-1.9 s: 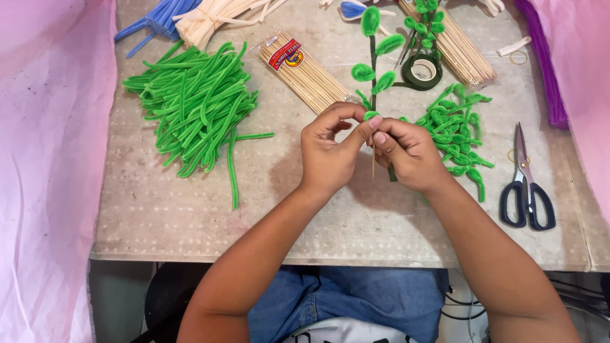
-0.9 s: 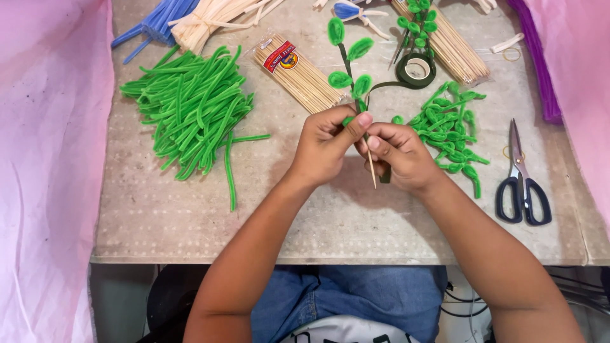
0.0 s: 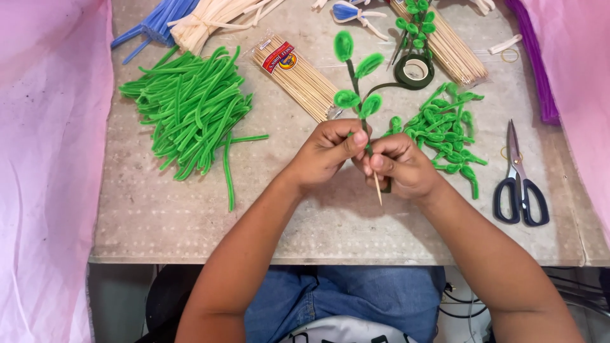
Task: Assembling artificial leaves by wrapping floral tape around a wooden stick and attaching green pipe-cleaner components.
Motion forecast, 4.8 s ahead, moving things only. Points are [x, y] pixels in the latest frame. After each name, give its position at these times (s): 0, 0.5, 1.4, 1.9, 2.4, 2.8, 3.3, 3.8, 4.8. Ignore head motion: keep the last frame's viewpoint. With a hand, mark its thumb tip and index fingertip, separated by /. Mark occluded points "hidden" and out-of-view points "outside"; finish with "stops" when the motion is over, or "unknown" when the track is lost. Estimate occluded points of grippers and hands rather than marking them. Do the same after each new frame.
wooden stick with green pipe-cleaner leaves: [361, 112] [388, 93] [381, 88] [399, 95] [398, 91] [393, 88] [389, 80] [311, 62] [332, 73]
dark green floral tape strip: [387, 186] [389, 174] [371, 143] [393, 165] [400, 163] [399, 162] [370, 120] [355, 143] [337, 149]
green pipe-cleaner leaf: hidden hidden hidden hidden hidden [400, 128] [389, 129] outside hidden
left hand: [367, 130]/[361, 155] [377, 159]/[370, 158] [364, 137]/[365, 145] [368, 143]/[376, 153] [375, 146]/[387, 155] [373, 148]/[386, 160] [369, 146]/[370, 144] [320, 109]/[320, 105] [330, 116]/[332, 115]
right hand: [370, 159]/[371, 174] [375, 129]/[367, 137] [372, 125]/[367, 126] [378, 135]/[371, 135] [371, 139]/[368, 138] [367, 141]/[370, 139] [375, 137]/[373, 131] [405, 136]/[395, 122] [411, 144]/[406, 135]

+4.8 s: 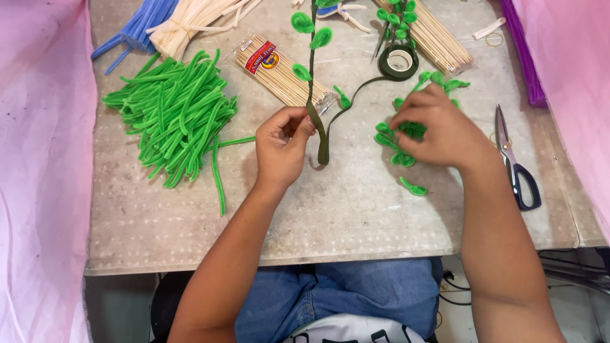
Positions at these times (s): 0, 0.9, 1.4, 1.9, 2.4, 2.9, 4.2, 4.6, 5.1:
wooden stick with green pipe-cleaner leaves: [312, 71] [345, 78] [354, 72] [334, 73] [357, 78] [363, 79] [378, 92] [378, 92] [382, 96]
dark green floral tape strip: [323, 148] [345, 161] [361, 153] [360, 150] [364, 154] [367, 152] [364, 156] stops
green pipe-cleaner leaf: hidden hidden hidden [375, 109] [373, 115] [368, 119] [363, 126] stops
left hand: [313, 115]/[316, 114] [352, 140]/[348, 133] [357, 138]/[351, 130] [345, 131]/[341, 125] [358, 141]/[357, 135] [360, 141]/[358, 136] [346, 134]/[358, 143] [346, 132]/[357, 144] [348, 133]/[361, 147]
right hand: [398, 137]/[393, 129] [372, 129]/[376, 112] [362, 126]/[376, 119] [370, 111]/[387, 106] [367, 119]/[385, 111] [362, 125]/[376, 116] [357, 131]/[373, 128] [356, 131]/[372, 130] [362, 133]/[376, 129]

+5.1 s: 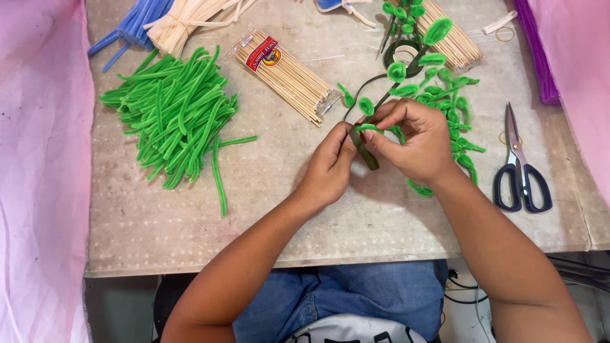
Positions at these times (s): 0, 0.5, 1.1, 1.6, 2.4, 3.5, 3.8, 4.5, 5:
wooden stick with green pipe-cleaner leaves: [389, 94] [388, 93] [383, 90] [390, 94] [369, 82] [367, 67] [373, 70] [388, 96] [398, 111]
dark green floral tape strip: [368, 157] [368, 157] [366, 156] [368, 159] [362, 153] [367, 152] [373, 150] [383, 162] [384, 166]
green pipe-cleaner leaf: [369, 128] [369, 129] [369, 131] [372, 130] [357, 122] [357, 122] [362, 125] [365, 153] [364, 160]
left hand: [353, 133]/[366, 147] [359, 134]/[373, 146] [355, 132]/[370, 146] [355, 135]/[372, 147] [339, 126]/[356, 139] [345, 123]/[354, 143] [348, 126]/[355, 147] [358, 153]/[369, 179] [362, 165]/[378, 180]
right hand: [367, 132]/[381, 128] [368, 133]/[383, 130] [365, 138]/[380, 134] [368, 136]/[382, 130] [355, 133]/[358, 128] [352, 131]/[356, 125] [361, 122]/[365, 117] [369, 147]/[361, 144] [372, 155]/[359, 151]

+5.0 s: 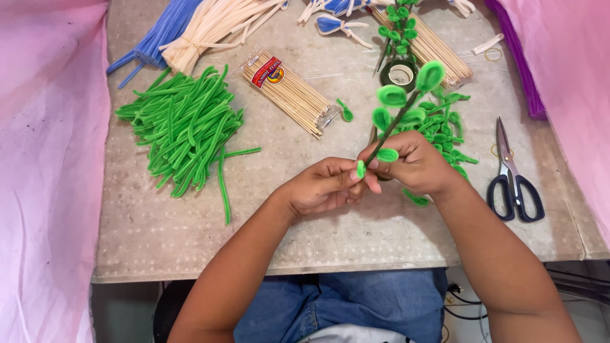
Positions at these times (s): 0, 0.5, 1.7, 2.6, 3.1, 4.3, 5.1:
wooden stick with green pipe-cleaner leaves: [393, 124] [396, 103] [381, 91] [371, 95] [352, 100] [331, 99] [351, 121]
dark green floral tape strip: [380, 174] [382, 170] [379, 165] [377, 171] [373, 175] [368, 178] [380, 143]
green pipe-cleaner leaf: [361, 169] [367, 134] [376, 125] [374, 135] [363, 137] [339, 133] [366, 159]
left hand: [360, 173]/[375, 187] [363, 153]/[366, 151] [359, 152]/[374, 163] [356, 149]/[356, 134] [358, 155]/[350, 138] [347, 136]/[336, 128] [353, 164]/[365, 141]
right hand: [370, 164]/[357, 161] [380, 137]/[372, 132] [368, 145]/[354, 143] [366, 149]/[362, 154] [360, 155]/[355, 164] [345, 142]/[336, 145] [362, 178]/[360, 189]

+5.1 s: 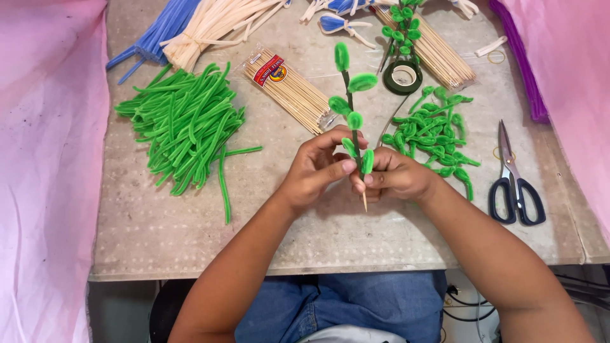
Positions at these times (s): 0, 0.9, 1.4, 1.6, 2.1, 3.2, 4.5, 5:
wooden stick with green pipe-cleaner leaves: [353, 122] [342, 108] [328, 103] [327, 103] [347, 92] [358, 95] [313, 100] [302, 112]
dark green floral tape strip: [381, 145] [366, 184] [371, 161] [372, 159] [369, 175] [385, 176] [385, 153] [380, 148]
green pipe-cleaner leaf: [367, 161] [348, 144] [335, 136] [333, 133] [340, 132] [364, 121] [326, 127] [330, 132]
left hand: [354, 167]/[367, 143] [344, 138]/[352, 147] [347, 136]/[336, 144] [343, 135]/[338, 133] [346, 134]/[348, 126] [365, 158]/[365, 149] [344, 139]/[350, 138] [345, 141]/[342, 130]
right hand: [363, 180]/[360, 191] [349, 161]/[349, 172] [353, 144]/[341, 147] [356, 142]/[344, 145] [362, 140]/[349, 145] [363, 150]/[362, 150] [359, 151]/[355, 164] [355, 155]/[354, 157]

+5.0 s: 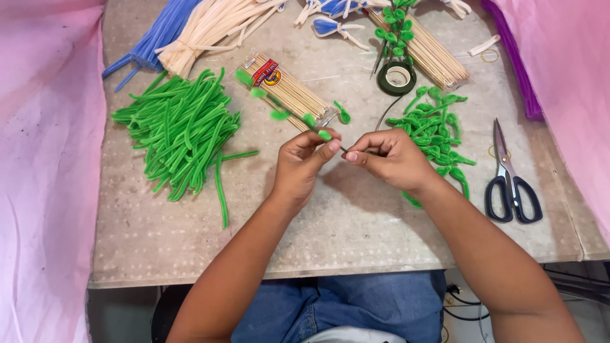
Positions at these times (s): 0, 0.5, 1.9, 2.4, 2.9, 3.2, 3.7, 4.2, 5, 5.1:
wooden stick with green pipe-cleaner leaves: [295, 116] [302, 114] [298, 111] [299, 107] [293, 107] [287, 112] [286, 115] [293, 143] [322, 146] [324, 149]
dark green floral tape strip: [375, 151] [381, 143] [371, 155] [386, 175] [372, 153] [373, 152] [370, 152] [373, 146] [389, 122] [390, 121]
green pipe-cleaner leaf: [324, 135] [313, 132] [325, 121] [310, 124] [308, 127] [311, 117] [302, 132] [311, 146] hidden hidden
left hand: [339, 144]/[336, 133] [338, 149]/[325, 113] [350, 151]/[341, 127] [342, 143]/[341, 121] [349, 146]/[343, 131] [347, 143]/[344, 127] [334, 142]/[323, 116] [346, 143]/[341, 118] [337, 155]/[343, 148] [337, 151]/[345, 150]
right hand: [350, 158]/[349, 159] [353, 164]/[352, 178] [348, 161]/[353, 156] [358, 155]/[364, 167] [350, 157]/[351, 152] [354, 155]/[351, 152] [355, 154]/[352, 149] [357, 145]/[357, 141] [359, 149]/[362, 146] [360, 151]/[364, 148]

